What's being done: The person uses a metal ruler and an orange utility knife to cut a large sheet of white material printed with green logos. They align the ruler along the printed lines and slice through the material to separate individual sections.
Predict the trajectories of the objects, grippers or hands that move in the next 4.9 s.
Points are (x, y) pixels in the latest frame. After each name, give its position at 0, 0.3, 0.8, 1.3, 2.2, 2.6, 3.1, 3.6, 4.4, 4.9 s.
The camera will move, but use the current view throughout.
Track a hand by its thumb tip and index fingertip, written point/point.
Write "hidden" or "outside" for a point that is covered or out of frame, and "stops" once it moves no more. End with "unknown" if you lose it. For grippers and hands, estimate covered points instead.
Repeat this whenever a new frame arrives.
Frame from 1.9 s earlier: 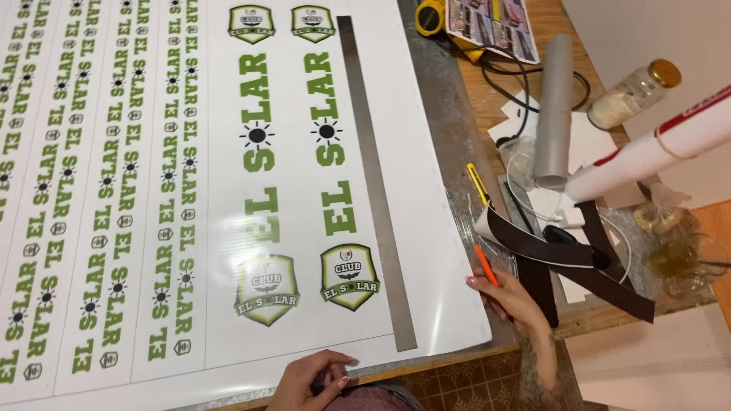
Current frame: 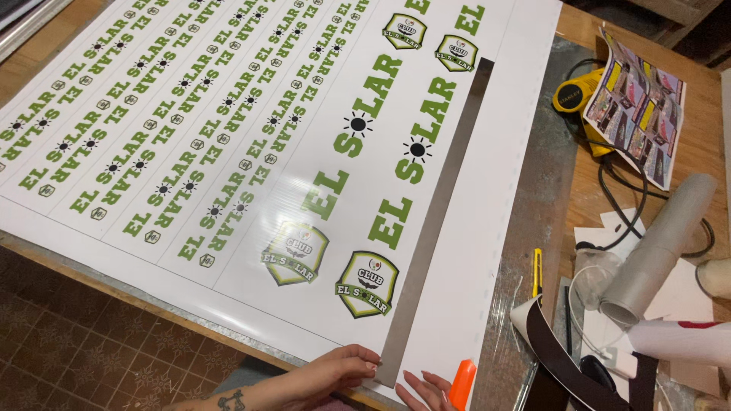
orange utility knife: (461, 386) (451, 388) (445, 383) (399, 354) (202, 291) (196, 283) (201, 279) (223, 300) (203, 295) (206, 313)
long metal ruler: (441, 209) (441, 209) (432, 213) (421, 209) (286, 153) (279, 150) (277, 150) (293, 159) (297, 154) (309, 161)
left hand: (374, 363)/(379, 362) (372, 351)/(375, 355) (412, 340)/(403, 347) (394, 345)/(404, 311) (164, 268)/(204, 244) (180, 273)/(214, 249) (188, 273)/(217, 248) (208, 265)/(229, 229) (228, 190)/(241, 149) (276, 150)/(292, 121)
right hand: (444, 390)/(423, 375) (437, 389)/(418, 372) (422, 382)/(412, 373) (354, 367)/(376, 338) (155, 297)/(217, 261) (149, 291)/(212, 258) (155, 289)/(215, 259) (188, 300)/(219, 288) (169, 306)/(236, 270) (184, 318)/(250, 287)

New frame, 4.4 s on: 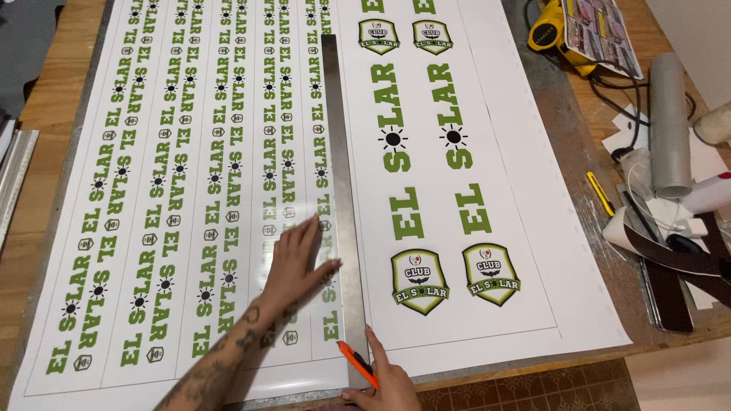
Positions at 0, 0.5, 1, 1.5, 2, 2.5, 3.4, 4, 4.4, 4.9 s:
orange utility knife: (359, 364) (353, 379) (356, 384) (357, 383) (358, 379) (360, 376) (367, 386) (366, 388) (363, 386) (368, 394)
left hand: (337, 259)/(318, 216) (343, 200)/(339, 167) (342, 203)/(343, 169) (345, 205)/(341, 166) (347, 206)/(342, 166) (348, 206)/(343, 166) (345, 237)/(342, 167) (346, 236)/(342, 167) (348, 237)/(341, 167) (353, 228)/(341, 173)
right hand: (340, 393)/(368, 326) (340, 395)/(372, 334) (359, 379)/(371, 359) (351, 396)/(380, 345) (353, 390)/(377, 344) (353, 392)/(377, 345) (357, 389)/(379, 357) (363, 390)/(379, 359) (360, 391)/(377, 358) (357, 405)/(384, 357)

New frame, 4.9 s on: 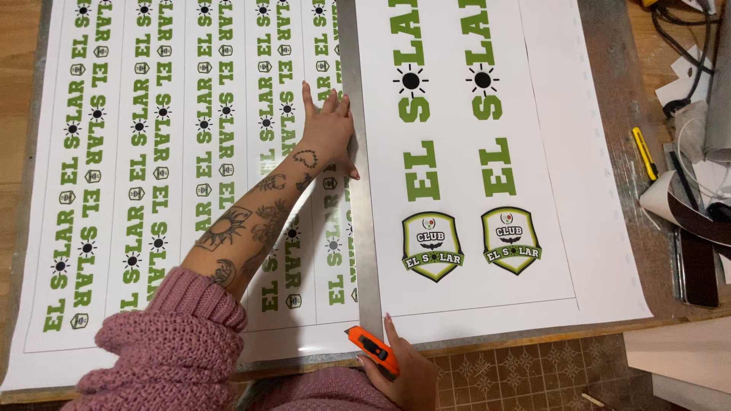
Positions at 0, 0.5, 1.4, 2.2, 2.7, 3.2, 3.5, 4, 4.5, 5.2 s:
orange utility knife: (372, 351) (392, 305) outside outside outside (361, 22) (362, 57) (386, 30) (373, 2) (391, 10)
long metal ruler: (358, 143) (360, 119) stops
left hand: (360, 181)/(347, 117) (358, 110)/(345, 37) (348, 63)/outside (346, 63)/outside (348, 63)/outside (332, 30)/outside (328, 24)/outside (326, 38)/outside (333, 56)/outside (346, 67)/outside
right hand: (361, 361)/(389, 315) (388, 313)/(388, 296) (385, 3)/outside outside outside (366, 34)/(363, 22) (370, 72)/(366, 61) (394, 39)/(391, 26) (380, 18)/outside (395, 23)/(396, 3)

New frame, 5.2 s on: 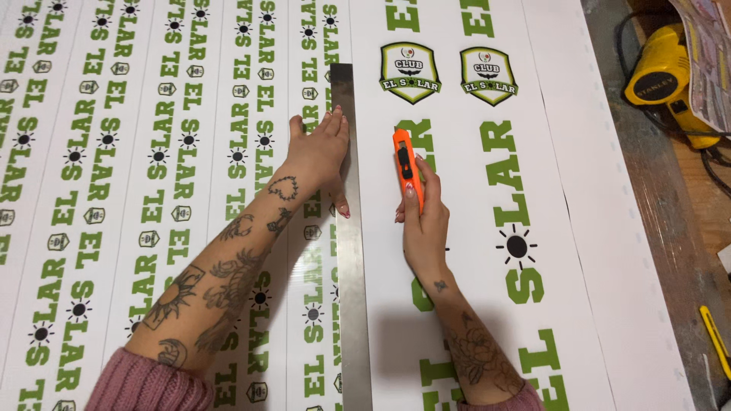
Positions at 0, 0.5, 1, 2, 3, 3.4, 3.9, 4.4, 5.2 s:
orange utility knife: (408, 169) (372, 88) (366, 76) (366, 160) (366, 241) (370, 266) (372, 267) (375, 262) (377, 378)
left hand: (346, 222)/(343, 123) (335, 212)/(346, 122) (340, 220)/(344, 123) (338, 191)/(348, 121) (335, 178)/(346, 120) (333, 188)/(345, 118) (362, 318)/(340, 235) outside/(355, 285) outside/(354, 284)
right hand: (413, 187)/(414, 160) (376, 101)/(378, 82) (369, 90)/(371, 75) (372, 175)/(370, 153) (374, 271)/(371, 235) (377, 297)/(376, 262) (384, 296)/(377, 262) (381, 282)/(376, 253) outside/(382, 367)

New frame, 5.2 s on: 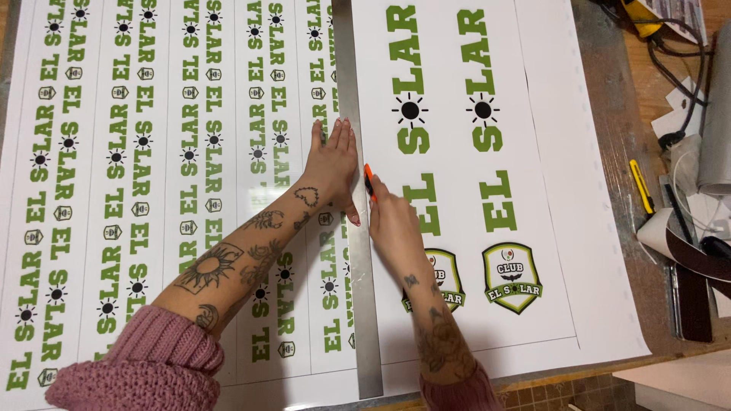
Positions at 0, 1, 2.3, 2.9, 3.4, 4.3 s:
orange utility knife: (370, 183) (382, 263) (385, 367) (406, 410) (433, 378) (424, 369)
long metal ruler: (355, 158) (355, 158) (355, 158) (355, 158) (351, 154) (342, 165)
left hand: (358, 229)/(352, 135) (374, 300)/(357, 232) (366, 334)/(360, 240) (368, 335)/(370, 244) (380, 332)/(381, 267) (382, 284)/(370, 274)
right hand: (377, 204)/(374, 179) (391, 288)/(385, 259) outside/(391, 372) outside/(419, 400) (437, 403)/(430, 381) (420, 381)/(423, 385)

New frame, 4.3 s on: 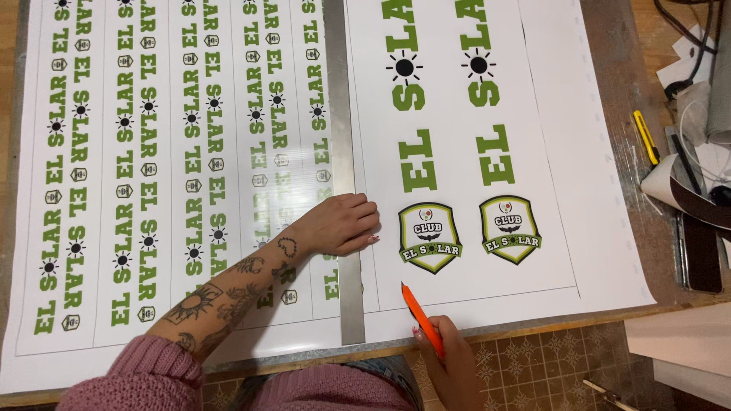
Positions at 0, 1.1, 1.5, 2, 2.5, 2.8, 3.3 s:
orange utility knife: (421, 320) (455, 363) (472, 372) (445, 339) (439, 322) stops
long metal ruler: (342, 135) (328, 141) (330, 139) stops
left hand: (377, 236)/(366, 229) (353, 294)/(351, 264) (348, 294)/(347, 266) (348, 294)/(351, 270) (349, 293)/(355, 265) (366, 234)/(379, 231) (350, 108)/(357, 115)
right hand: (417, 330)/(421, 336) (453, 364)/(437, 348) (474, 368)/(455, 347) (443, 339)/(430, 311) (441, 319)/(426, 295) stops

